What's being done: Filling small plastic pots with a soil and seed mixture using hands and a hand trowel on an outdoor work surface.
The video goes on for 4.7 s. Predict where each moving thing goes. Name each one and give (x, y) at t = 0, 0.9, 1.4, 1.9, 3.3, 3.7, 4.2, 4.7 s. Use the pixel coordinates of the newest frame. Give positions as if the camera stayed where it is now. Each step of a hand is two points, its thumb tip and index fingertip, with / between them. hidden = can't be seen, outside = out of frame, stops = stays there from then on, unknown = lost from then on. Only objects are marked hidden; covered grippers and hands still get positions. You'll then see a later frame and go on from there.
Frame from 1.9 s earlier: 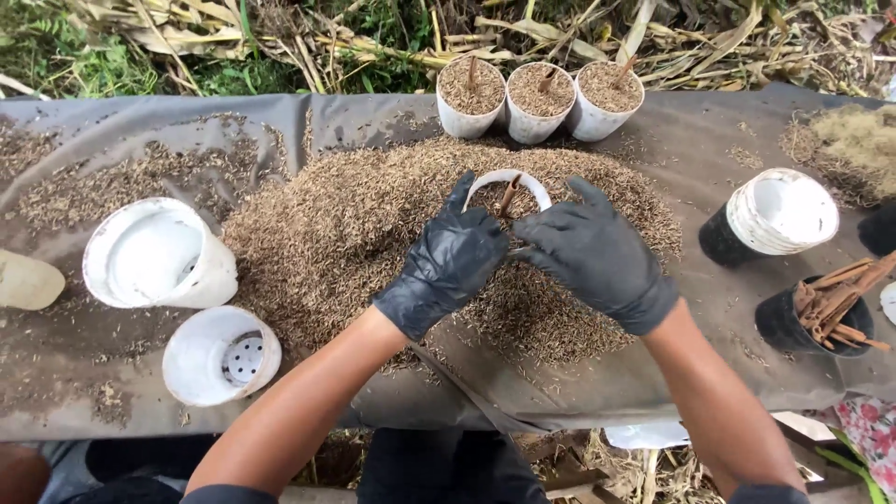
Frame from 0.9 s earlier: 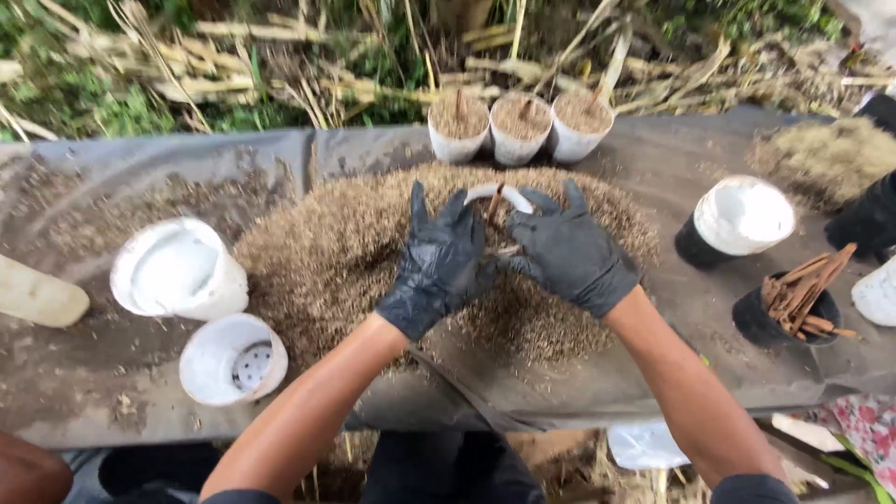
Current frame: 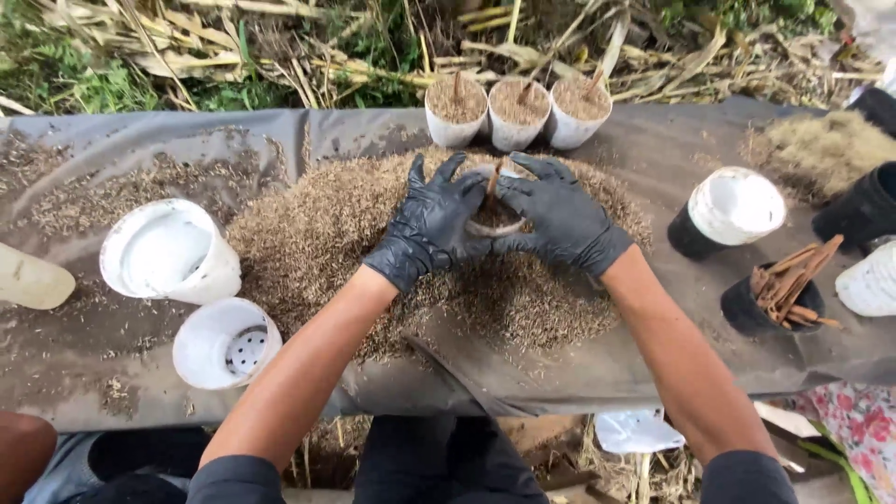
left hand: (491, 216)/(490, 181) (496, 222)/(496, 190) (486, 231)/(486, 204) (499, 225)/(499, 204) (483, 204)/(475, 173) (495, 217)/(495, 194) (497, 226)/(499, 210) (503, 243)/(509, 221)
right hand: (501, 243)/(507, 199) (502, 243)/(514, 213) (502, 239)/(513, 226) (499, 257)/(508, 229) (493, 257)/(513, 211) (500, 247)/(513, 219) (492, 249)/(512, 233) (503, 244)/(516, 229)

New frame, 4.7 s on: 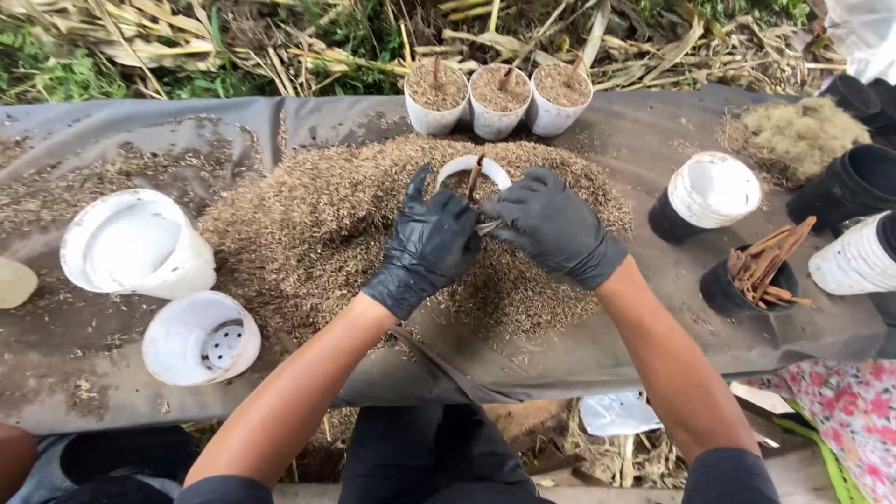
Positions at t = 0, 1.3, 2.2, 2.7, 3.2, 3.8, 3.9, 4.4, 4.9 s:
left hand: (488, 232)/(493, 210) (472, 236)/(462, 214) (490, 195)/(478, 169) (468, 214)/(475, 188) (398, 164)/(436, 151) (453, 191)/(443, 167) (466, 205)/(452, 180) (483, 217)/(476, 214) (464, 227)/(460, 202)
right hand: (488, 234)/(500, 219) (485, 240)/(498, 226) (484, 241)/(477, 185) (473, 241)/(475, 185) (478, 240)/(487, 193) (482, 236)/(497, 200) (477, 237)/(497, 209) (477, 232)/(494, 221) (523, 310)/(518, 259)

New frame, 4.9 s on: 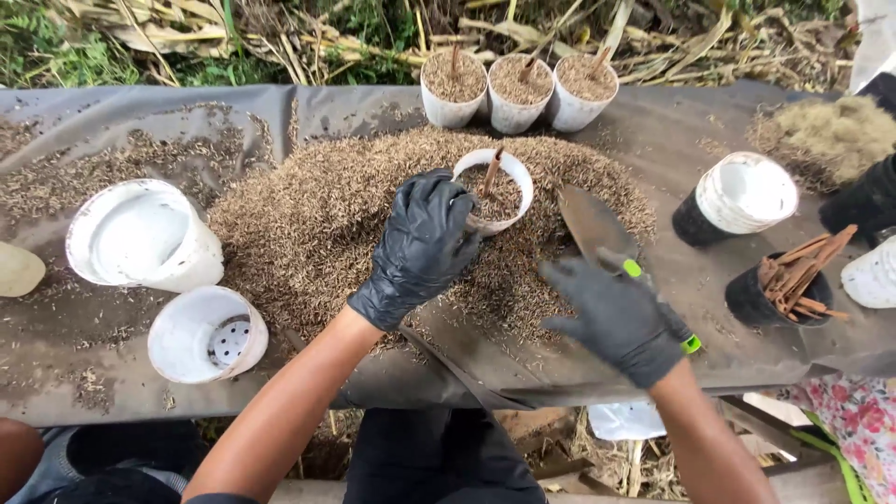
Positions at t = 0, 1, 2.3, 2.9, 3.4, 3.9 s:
left hand: (479, 229)/(475, 203) (510, 235)/(479, 155) (491, 230)/(477, 197) (500, 227)/(490, 162) (477, 207)/(466, 188) (486, 230)/(478, 200)
right hand: (537, 316)/(534, 262) (486, 185)/(482, 156) (485, 243)/(490, 204) (487, 231)/(491, 180) (496, 239)/(507, 197) (486, 237)/(487, 216)

